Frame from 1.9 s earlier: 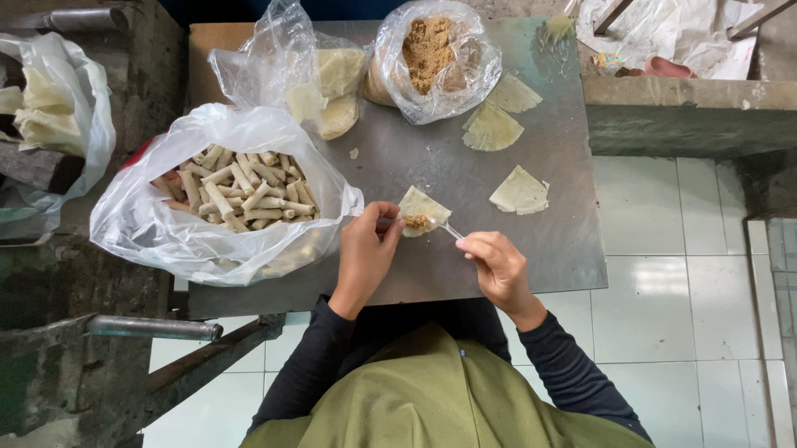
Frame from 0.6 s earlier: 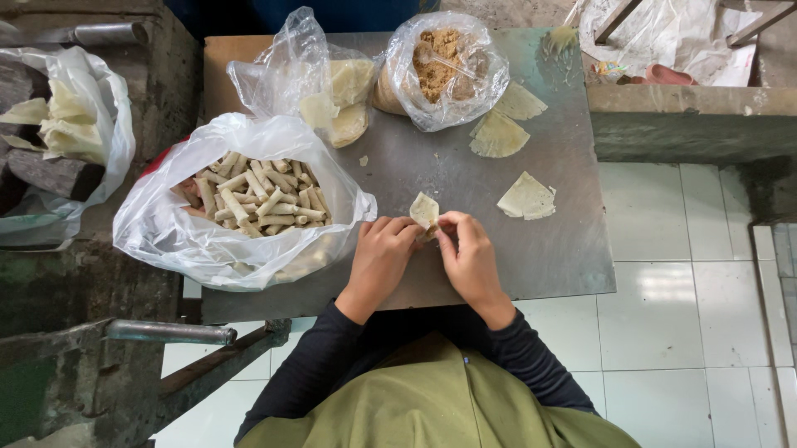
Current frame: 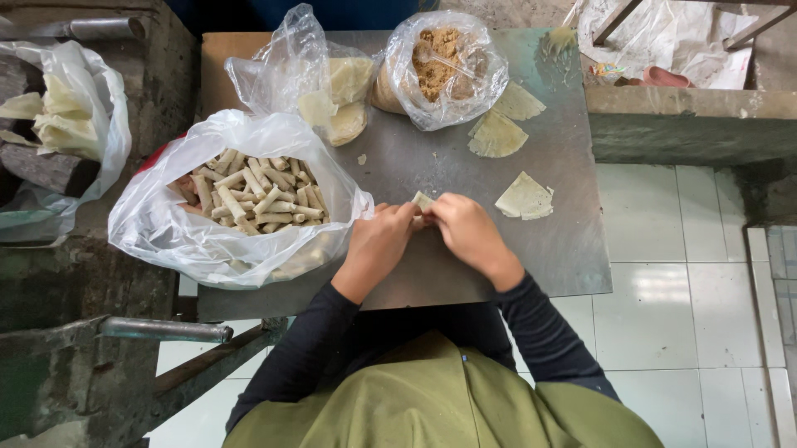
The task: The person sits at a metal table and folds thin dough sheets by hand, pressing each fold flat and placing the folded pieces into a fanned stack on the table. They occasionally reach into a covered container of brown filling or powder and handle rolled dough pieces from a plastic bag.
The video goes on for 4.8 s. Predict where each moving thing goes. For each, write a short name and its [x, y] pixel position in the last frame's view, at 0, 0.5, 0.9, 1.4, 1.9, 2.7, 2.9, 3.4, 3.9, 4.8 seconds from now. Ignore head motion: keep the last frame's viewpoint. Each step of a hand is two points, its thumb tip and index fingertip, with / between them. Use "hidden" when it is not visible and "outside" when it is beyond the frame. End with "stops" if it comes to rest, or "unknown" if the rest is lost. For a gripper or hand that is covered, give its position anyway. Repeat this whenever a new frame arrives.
small clear plastic spoon: [443, 61] [443, 61] [443, 61] [443, 61] [443, 61] [443, 61] [443, 61] [447, 67] [450, 73] [463, 211]
thin dough wrapper: [423, 205] [422, 210] [421, 207] [421, 206] [417, 185] hidden hidden hidden hidden hidden
thin dough wrapper: [524, 198] [524, 198] [524, 198] [524, 198] [524, 198] [524, 198] [524, 198] [448, 206] [445, 207] [439, 213]
left hand: [416, 222]/[411, 218] [418, 230]/[408, 232] [419, 219]/[412, 216] [416, 215]/[414, 215] [400, 165]/[393, 155] [252, 158]/[225, 156] [330, 195]/[308, 175] [435, 214]/[418, 210] [433, 219]/[416, 205] [419, 224]/[408, 199]
right hand: [428, 216]/[426, 212] [428, 223]/[435, 216] [430, 215]/[434, 209] [430, 212]/[432, 208] [416, 165]/[425, 162] [468, 144]/[467, 127] [462, 86]/[479, 54] [452, 52]/[457, 46] [462, 42]/[452, 52] [492, 212]/[480, 211]

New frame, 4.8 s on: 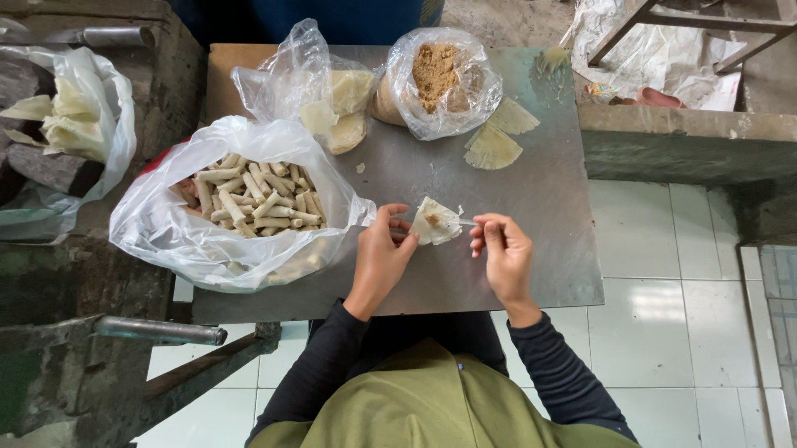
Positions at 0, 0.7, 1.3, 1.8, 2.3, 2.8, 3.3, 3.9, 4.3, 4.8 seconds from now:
small clear plastic spoon: [458, 221] [480, 200] [443, 91] stops
thin dough wrapper: [435, 223] [438, 222] [436, 222] [434, 218] [431, 212] [431, 206] [429, 208] [430, 208] [429, 204] [428, 195]
left hand: [415, 234]/[404, 209] [418, 226]/[415, 214] [426, 250]/[424, 237] [418, 246]/[424, 239] [419, 240]/[425, 232] [427, 222]/[422, 218] [421, 218]/[422, 216] [425, 219]/[419, 217] [423, 208]/[417, 206] [420, 177]/[406, 166]
right hand: [487, 224]/[475, 222] [522, 219]/[513, 217] [457, 230]/[472, 221] [442, 234]/[451, 219] [439, 239]/[434, 223] [439, 229]/[431, 221] [434, 219]/[441, 212] [436, 215]/[440, 211] [434, 206]/[441, 201] [432, 182]/[439, 175]

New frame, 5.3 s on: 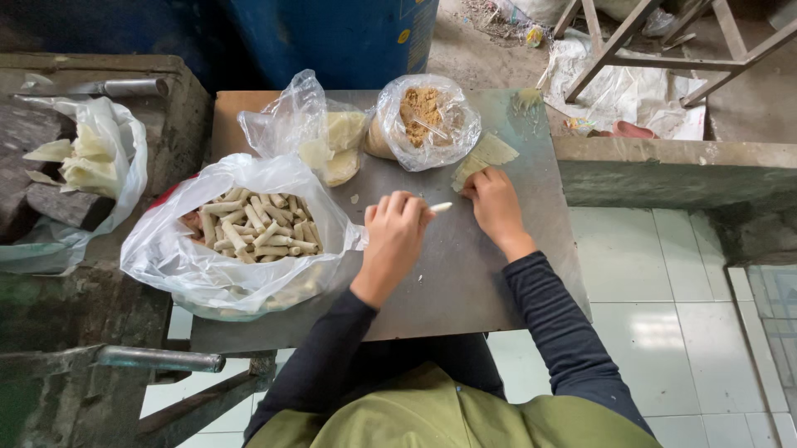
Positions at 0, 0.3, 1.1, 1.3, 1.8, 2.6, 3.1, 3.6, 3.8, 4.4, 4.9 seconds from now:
small clear plastic spoon: [430, 127] [430, 127] [430, 127] [430, 127] [443, 127] [461, 127] [437, 247] [435, 259] [441, 258] [460, 127] [428, 136]
thin dough wrapper: [435, 209] [274, 208] hidden hidden hidden hidden hidden hidden hidden hidden hidden
thin dough wrapper: hidden hidden [445, 188] [434, 233] [423, 248] [426, 242] [417, 251] [416, 251] [417, 251] [424, 252] [426, 251]
thin dough wrapper: [470, 174] [462, 181] [491, 224] stops
left hand: [433, 212]/[426, 206] [270, 217]/[246, 216] [447, 205]/[449, 199] [423, 242]/[423, 240] [413, 257]/[397, 253] [409, 250]/[399, 237] [399, 257]/[391, 243] [395, 255]/[386, 241] [396, 255]/[387, 242] [408, 251]/[405, 241] [420, 261]/[421, 258]
right hand: [466, 191]/[468, 188] [465, 198]/[465, 197] [486, 230]/[492, 223] [480, 173]/[484, 163] [436, 113]/[437, 107] [489, 129]/[480, 123] [464, 249]/[456, 242] [477, 272]/[452, 261] [489, 277]/[465, 265] [492, 154]/[500, 143] [444, 265]/[454, 255]

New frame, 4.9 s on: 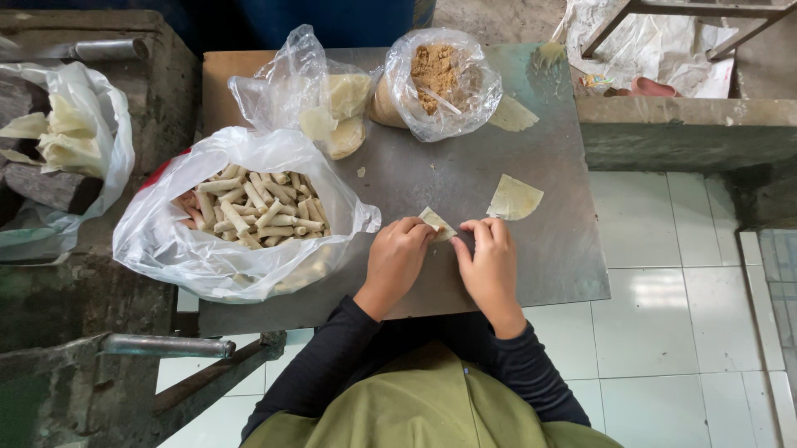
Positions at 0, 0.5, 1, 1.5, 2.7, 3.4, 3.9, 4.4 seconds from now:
small clear plastic spoon: [438, 100] [438, 100] [438, 100] [438, 100] [438, 100] [438, 100] [447, 89] [454, 79]
thin dough wrapper: [436, 225] [431, 221] [429, 220] [428, 217] [423, 207] [253, 189] hidden hidden
thin dough wrapper: [513, 199] [513, 199] [513, 199] [513, 199] [513, 199] [513, 199] [438, 203] [441, 200]
left hand: [430, 236]/[431, 232] [420, 243]/[428, 232] [421, 235]/[422, 232] [421, 226]/[418, 223] [415, 194]/[410, 189] [258, 192]/[237, 181] [430, 223]/[405, 223] [424, 210]/[410, 203]
right hand: [454, 239]/[464, 228] [443, 232]/[449, 227] [437, 243]/[431, 227] [432, 225]/[436, 217] [463, 193]/[469, 186] [463, 128]/[469, 119] [424, 87]/[415, 76] [489, 64]/[472, 68]

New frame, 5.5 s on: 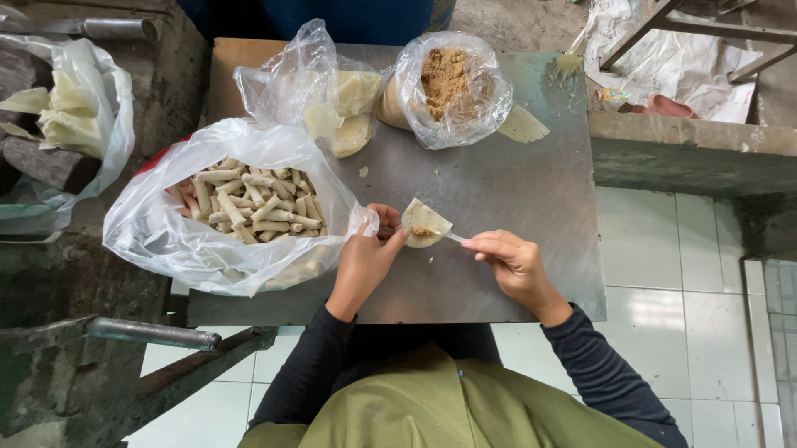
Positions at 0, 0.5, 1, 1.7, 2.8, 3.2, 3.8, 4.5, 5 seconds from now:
small clear plastic spoon: [450, 235] [470, 86] [470, 86] [470, 86] hidden hidden hidden hidden hidden
thin dough wrapper: [423, 225] [427, 223] [426, 222] [427, 222] [418, 210] [420, 210] [420, 206] [420, 194] [425, 182]
left hand: [406, 229]/[396, 218] [417, 234]/[413, 226] [417, 251]/[413, 237] [410, 247]/[416, 232] [413, 225]/[409, 222] [417, 224]/[407, 224] [412, 213]/[406, 213] [406, 172]/[398, 160] [426, 181]/[415, 180]
right hand: [486, 251]/[468, 242] [485, 132]/[498, 98] [442, 230]/[450, 224] [451, 227]/[457, 221] [426, 221]/[430, 216] [427, 225]/[433, 218] [428, 209]/[434, 208] [423, 174]/[432, 173] [504, 124]/[506, 122]

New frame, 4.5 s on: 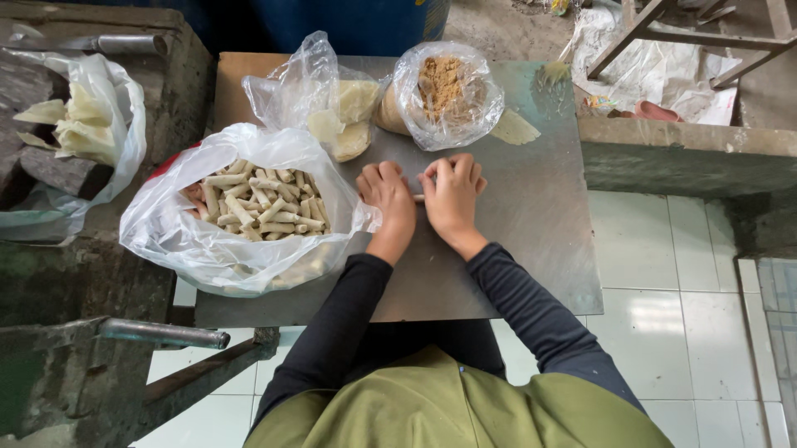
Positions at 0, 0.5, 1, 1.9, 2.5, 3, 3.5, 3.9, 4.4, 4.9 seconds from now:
small clear plastic spoon: hidden hidden hidden hidden hidden [483, 90] [453, 222] [448, 238] [502, 121] [443, 101]
thin dough wrapper: [514, 128] [505, 127] [512, 117] [440, 220] [441, 222] [441, 219] [431, 225] stops
left hand: [405, 177]/[397, 165] [425, 185]/[414, 184] [262, 206]/[213, 186] [425, 226]/[408, 224] [426, 232]/[409, 228] [430, 230]/[415, 225] [411, 231]/[400, 224] [405, 231]/[396, 221] [419, 228]/[413, 223] [425, 237]/[422, 235]
right hand: [420, 179]/[430, 178] [498, 129]/[499, 127] [515, 106]/[517, 106] [440, 134]/[434, 113] [455, 71]/[454, 75] [532, 76]/[513, 84] [485, 213]/[472, 216] [476, 252]/[467, 246] [550, 145]/[539, 131] [454, 232]/[463, 219]

